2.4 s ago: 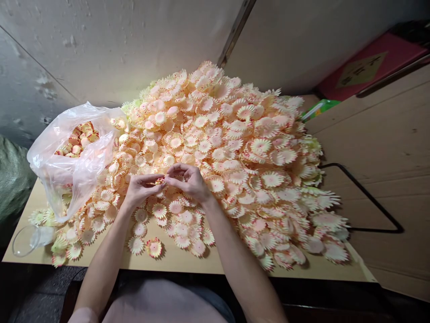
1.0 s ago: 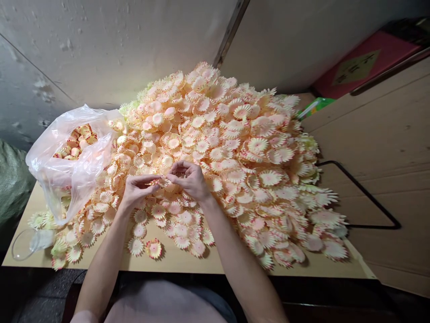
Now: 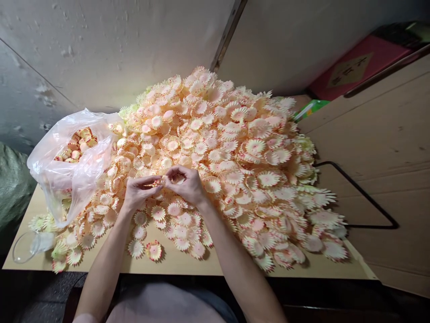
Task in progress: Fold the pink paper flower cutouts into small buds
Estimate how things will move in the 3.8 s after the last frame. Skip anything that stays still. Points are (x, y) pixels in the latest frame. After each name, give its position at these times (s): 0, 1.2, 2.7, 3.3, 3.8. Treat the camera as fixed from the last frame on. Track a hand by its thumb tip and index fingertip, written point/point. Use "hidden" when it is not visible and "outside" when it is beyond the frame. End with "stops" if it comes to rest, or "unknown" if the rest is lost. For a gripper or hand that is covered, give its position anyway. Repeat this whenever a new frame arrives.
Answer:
small stack of pink paper flower cutouts: (162, 181) (161, 181) (154, 176) (157, 180) (159, 182)
left hand: (162, 189)/(159, 178) (162, 190)/(158, 177) (157, 185)/(154, 170) (161, 189)/(158, 175) (161, 190)/(159, 176)

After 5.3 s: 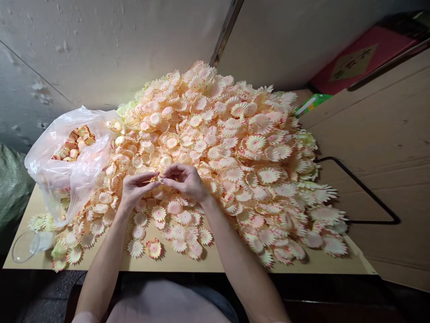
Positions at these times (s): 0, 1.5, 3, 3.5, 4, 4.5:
left hand: (158, 185)/(156, 175) (158, 181)/(158, 172) (159, 181)/(159, 173) (158, 182)/(159, 183) stops

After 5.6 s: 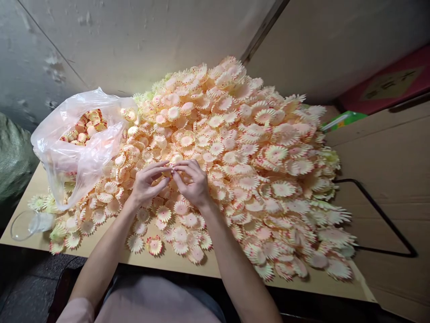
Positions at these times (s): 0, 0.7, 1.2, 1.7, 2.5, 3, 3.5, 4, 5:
small stack of pink paper flower cutouts: (170, 172) (172, 173) (147, 160) (164, 169) (165, 171) (166, 172) (168, 173) stops
left hand: (169, 180)/(173, 170) (171, 182)/(169, 169) (152, 165)/(144, 151) (169, 179)/(166, 164) (169, 180)/(167, 165) (169, 180)/(168, 166) (169, 181)/(169, 167) (167, 179)/(167, 164) (170, 183)/(169, 169)
right hand: (174, 172)/(171, 171) (176, 171)/(174, 174) (195, 159)/(199, 158) (175, 171)/(178, 167) (178, 173)/(183, 169) (179, 174)/(186, 170) (179, 174)/(188, 170) (179, 173)/(188, 172) (175, 176)/(177, 171)

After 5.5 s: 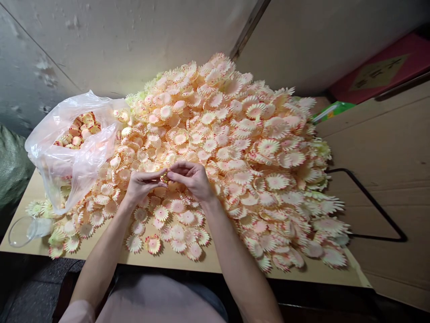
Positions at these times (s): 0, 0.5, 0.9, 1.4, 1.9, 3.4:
left hand: (167, 186)/(165, 172) (168, 188)/(167, 173) (162, 179)/(159, 166) (161, 179)/(159, 167) (165, 180)/(162, 169) (162, 177)/(160, 163)

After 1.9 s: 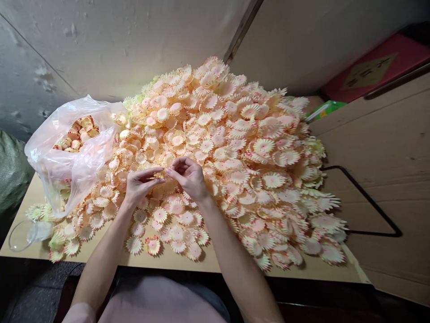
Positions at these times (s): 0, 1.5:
right hand: (167, 173)/(173, 168) (166, 174)/(164, 175)

